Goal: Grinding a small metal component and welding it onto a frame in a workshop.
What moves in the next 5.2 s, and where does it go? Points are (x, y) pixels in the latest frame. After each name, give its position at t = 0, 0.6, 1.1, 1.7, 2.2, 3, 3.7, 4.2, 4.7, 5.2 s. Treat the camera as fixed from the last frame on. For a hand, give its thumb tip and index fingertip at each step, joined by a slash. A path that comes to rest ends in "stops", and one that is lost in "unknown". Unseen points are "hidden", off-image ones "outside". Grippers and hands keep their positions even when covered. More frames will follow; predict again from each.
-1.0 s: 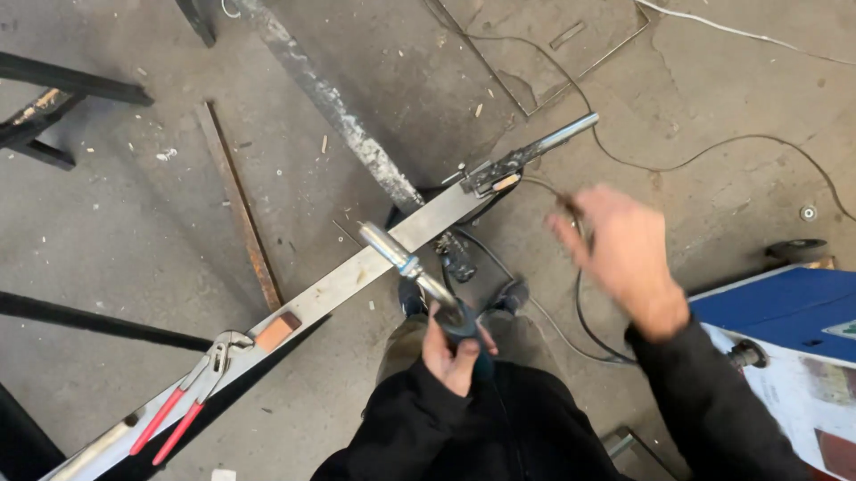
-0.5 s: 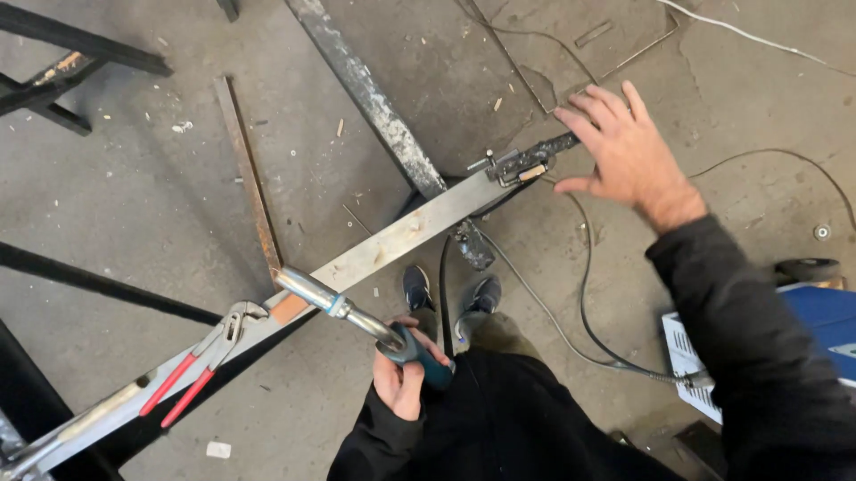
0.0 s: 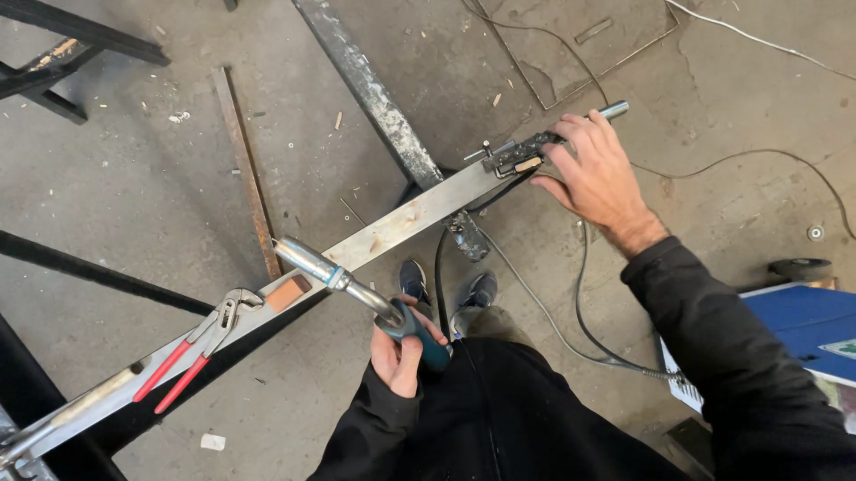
MIG welding torch with teal handle: (395, 318) (400, 311) (468, 284) (520, 327) (519, 323) (534, 310) (540, 302) (544, 303) (547, 306) (544, 314)
small bent metal component with copper-colored block: (524, 164) (517, 183) stops
left hand: (416, 332)/(413, 299) (413, 332)/(422, 299) (503, 318)/(488, 289) (522, 344)/(525, 297) (518, 300)/(516, 263) (522, 297)/(516, 254) (532, 286)/(519, 230) (538, 287)/(529, 230) (539, 289)/(527, 231) (540, 297)/(529, 239)
right hand: (529, 180)/(547, 146) (509, 185)/(542, 172) (563, 296)/(541, 226) (478, 349)/(488, 346) (518, 332)/(496, 325) (538, 321)/(508, 311) (545, 312)/(513, 309) (548, 313)/(518, 308) (551, 316)/(522, 310) (547, 325)/(518, 316)

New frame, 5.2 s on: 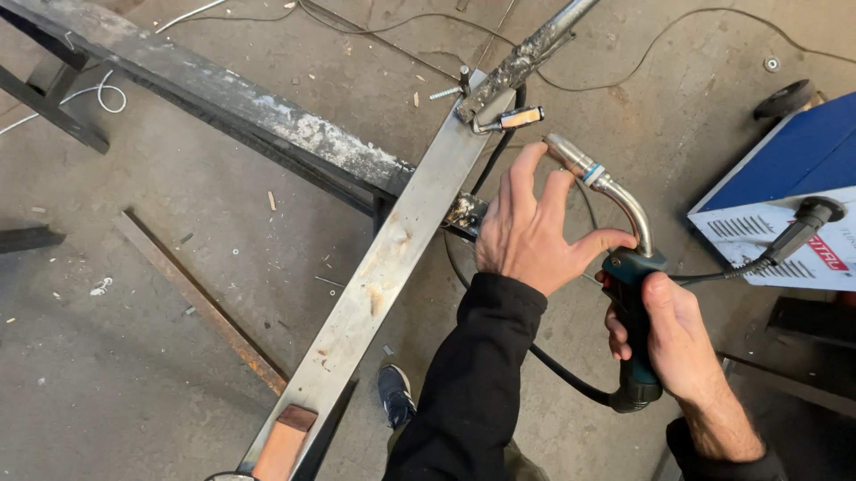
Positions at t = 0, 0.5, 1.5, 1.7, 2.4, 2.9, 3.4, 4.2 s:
MIG welding torch with teal handle: (637, 263) (644, 293) (260, 293) (276, 320) (266, 318) stops
spattered metal locking clamp: (527, 56) (527, 56) (518, 60) (516, 59) (510, 55) (511, 48) (503, 49) (489, 55)
small bent metal component with copper-colored block: (518, 119) (518, 119) (499, 129) (496, 131) (487, 134) (452, 132) (454, 138) (466, 137)
left hand: (636, 238)/(571, 172) (634, 232)/(575, 206) (268, 284)/(265, 320) (243, 303)/(241, 336) (423, 104)/(414, 114) (376, 132)/(381, 130) (379, 131)/(384, 135) (395, 102)/(390, 119)
right hand: (657, 272)/(603, 285) (669, 312)/(611, 308) (558, 77)/(532, 0) (550, 84)/(547, 44) (554, 69)/(564, 31) (545, 55)/(558, 17) (543, 53)/(551, 20) (530, 55)/(530, 6)

